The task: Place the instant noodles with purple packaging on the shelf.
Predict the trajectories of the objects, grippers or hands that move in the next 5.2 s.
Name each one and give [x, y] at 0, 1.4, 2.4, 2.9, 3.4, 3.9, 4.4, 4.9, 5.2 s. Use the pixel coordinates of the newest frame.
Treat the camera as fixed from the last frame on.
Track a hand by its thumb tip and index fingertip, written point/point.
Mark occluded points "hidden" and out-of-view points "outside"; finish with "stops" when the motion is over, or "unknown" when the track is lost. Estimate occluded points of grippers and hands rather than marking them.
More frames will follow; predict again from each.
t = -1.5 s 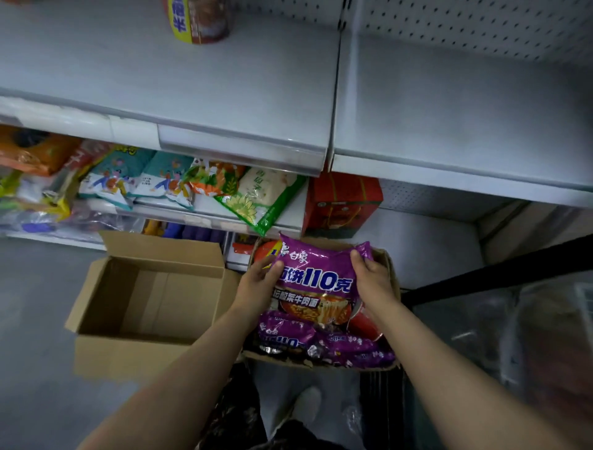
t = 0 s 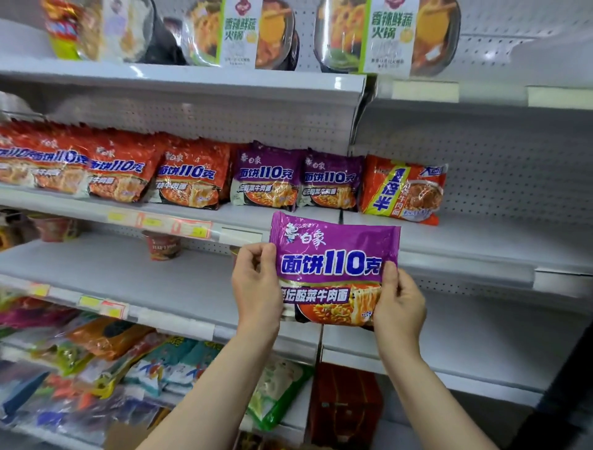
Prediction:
purple instant noodle packet: [334, 271] [333, 185] [333, 188] [329, 184] [329, 183] stops
left hand: [269, 243]/[272, 251] [294, 170]/[288, 161] [316, 195]/[309, 180] [316, 196]/[308, 180] [318, 195]/[307, 179] [320, 187]/[308, 178] [335, 191]/[328, 193] [342, 272]/[338, 276] [335, 342]/[330, 348]
right hand: [392, 264]/[373, 276] [343, 186]/[353, 182] [342, 188]/[356, 189] [338, 188]/[351, 187] [333, 193]/[348, 190] [334, 189]/[349, 187] [357, 202]/[372, 202] [367, 279]/[379, 272] [361, 348]/[371, 343]

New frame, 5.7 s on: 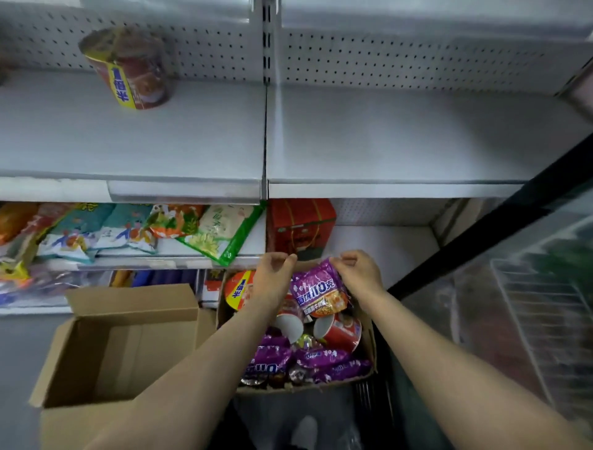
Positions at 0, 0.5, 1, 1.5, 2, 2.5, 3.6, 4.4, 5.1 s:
purple instant noodle packet: [319, 291] [319, 291] [315, 287] [314, 291] [317, 290] [310, 267] [203, 180] outside outside
left hand: [295, 254]/[289, 259] [300, 273]/[297, 276] [297, 289]/[298, 294] [293, 289]/[293, 293] [289, 284]/[289, 290] [283, 261]/[281, 267] [93, 188]/[122, 205] outside outside
right hand: [331, 255]/[339, 255] [337, 276]/[341, 279] [326, 284]/[332, 282] [318, 291]/[331, 287] [323, 293]/[330, 289] [327, 271]/[327, 271] [296, 153]/[281, 187] outside outside

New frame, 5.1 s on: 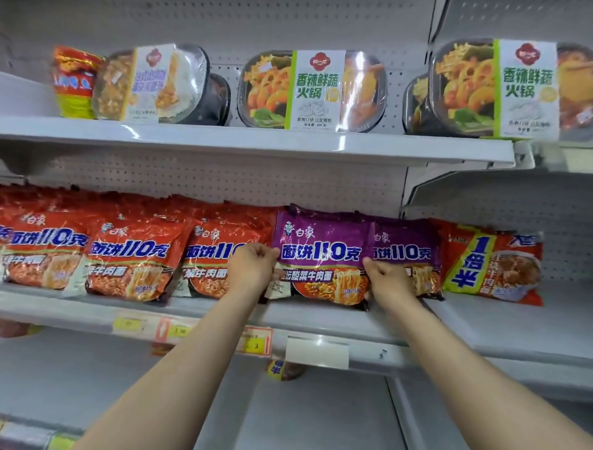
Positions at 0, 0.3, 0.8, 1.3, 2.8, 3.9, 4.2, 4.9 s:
purple instant noodle packet: [321, 258] [318, 257] [312, 258] [313, 256] [361, 282] stops
left hand: [275, 247]/[275, 257] [275, 250]/[275, 251] [306, 283]/[296, 261] [312, 273]/[297, 258] outside outside outside outside
right hand: [366, 256]/[357, 272] [361, 259]/[355, 270] [356, 273]/[363, 266] [332, 283]/[333, 276] outside outside outside outside

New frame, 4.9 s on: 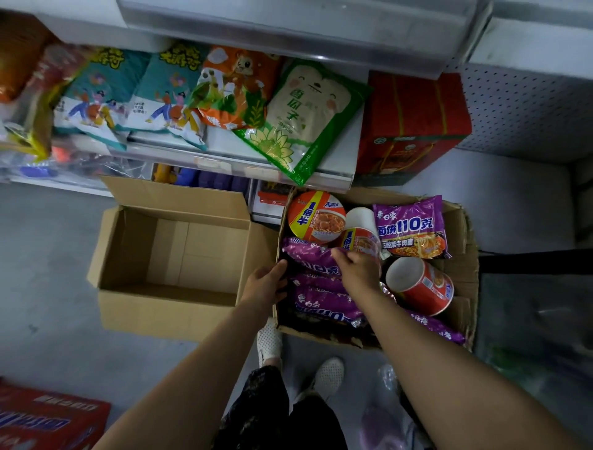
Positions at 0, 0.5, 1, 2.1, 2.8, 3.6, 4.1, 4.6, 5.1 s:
purple instant noodle packet: [313, 256] [349, 277] [415, 346] hidden hidden hidden hidden hidden hidden
left hand: [284, 261]/[282, 268] [305, 241]/[295, 239] [335, 277]/[322, 275] unknown
right hand: [335, 248]/[335, 261] [401, 225]/[386, 245] [520, 245]/[469, 266] unknown

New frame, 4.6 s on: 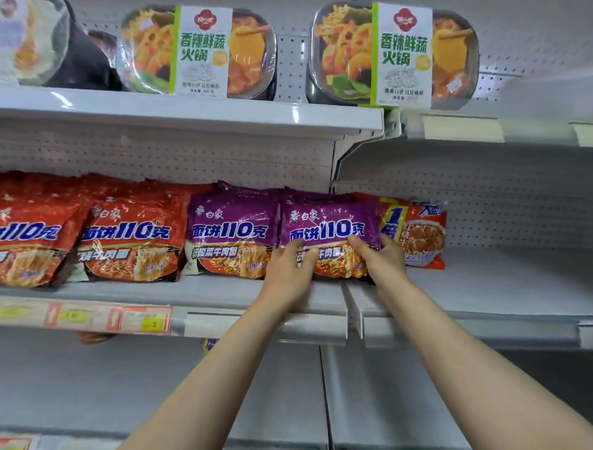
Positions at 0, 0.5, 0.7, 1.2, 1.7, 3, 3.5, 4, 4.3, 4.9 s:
left hand: [315, 246]/[303, 238] [321, 250]/[307, 247] [323, 247]/[306, 246] [327, 254]/[305, 251] [331, 250]/[321, 246] outside outside outside outside outside
right hand: [346, 232]/[361, 231] [345, 253]/[353, 238] [341, 251]/[356, 235] [334, 260]/[342, 248] [356, 263]/[357, 253] outside outside outside outside outside

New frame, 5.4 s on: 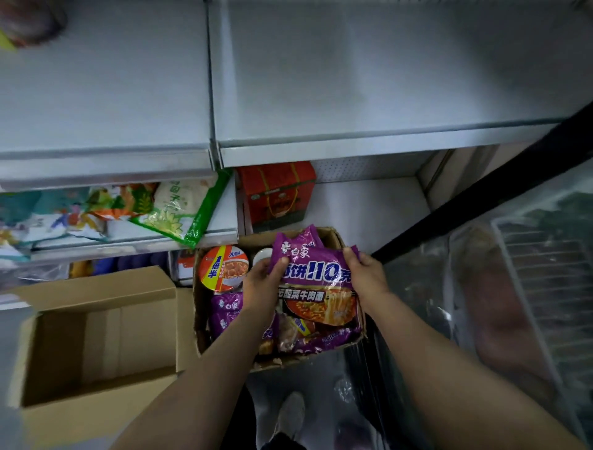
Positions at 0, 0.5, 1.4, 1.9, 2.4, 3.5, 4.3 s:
purple instant noodle packet: [315, 282] [271, 280] hidden hidden hidden hidden hidden
left hand: [288, 259]/[284, 261] [210, 251]/[218, 260] unknown
right hand: [342, 248]/[339, 256] [319, 237]/[309, 250] [182, 31]/[167, 125] unknown

